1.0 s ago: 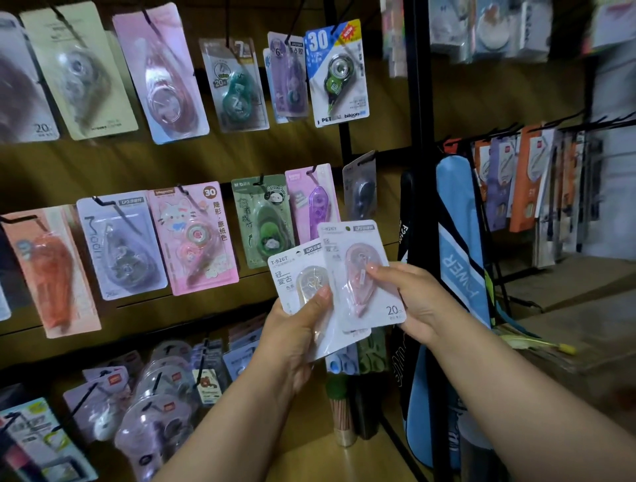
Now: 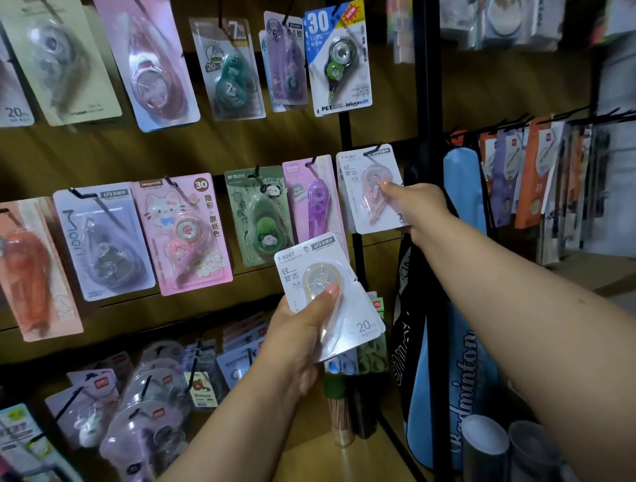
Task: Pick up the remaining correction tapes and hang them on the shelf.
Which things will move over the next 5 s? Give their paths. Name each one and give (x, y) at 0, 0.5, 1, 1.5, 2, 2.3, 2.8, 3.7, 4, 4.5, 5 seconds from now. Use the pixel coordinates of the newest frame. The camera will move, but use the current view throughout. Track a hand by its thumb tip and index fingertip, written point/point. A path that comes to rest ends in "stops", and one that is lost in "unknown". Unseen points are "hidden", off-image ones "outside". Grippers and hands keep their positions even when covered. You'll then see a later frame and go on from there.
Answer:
beige correction tape on white card: (328, 296) (330, 295) (330, 291) (336, 284) (358, 259) (384, 186) (385, 185) (371, 192) (371, 192) (371, 192) hidden
beige correction tape on white card: hidden (375, 305) (376, 288) (347, 289) (320, 289) (326, 287) (326, 287) (331, 285) (367, 233) (386, 185) (372, 192)
left hand: (342, 283)/(342, 274) (343, 286)/(346, 281) (349, 283)/(349, 276) (355, 287)/(346, 273) (325, 274)/(330, 269) (317, 273)/(325, 267) (319, 274)/(326, 267) (316, 263)/(328, 263) (315, 263)/(331, 260) (306, 272)/(323, 271) (301, 277)/(316, 277)
right hand: (377, 179)/(386, 193) (375, 227)/(380, 248) (364, 249)/(360, 256) (347, 246)/(357, 261) (379, 227)/(377, 240) (405, 160)/(406, 170) (403, 162)/(409, 169) (340, 247)/(358, 236) (369, 222)/(391, 199) (390, 169)/(406, 159) (380, 175)/(398, 161)

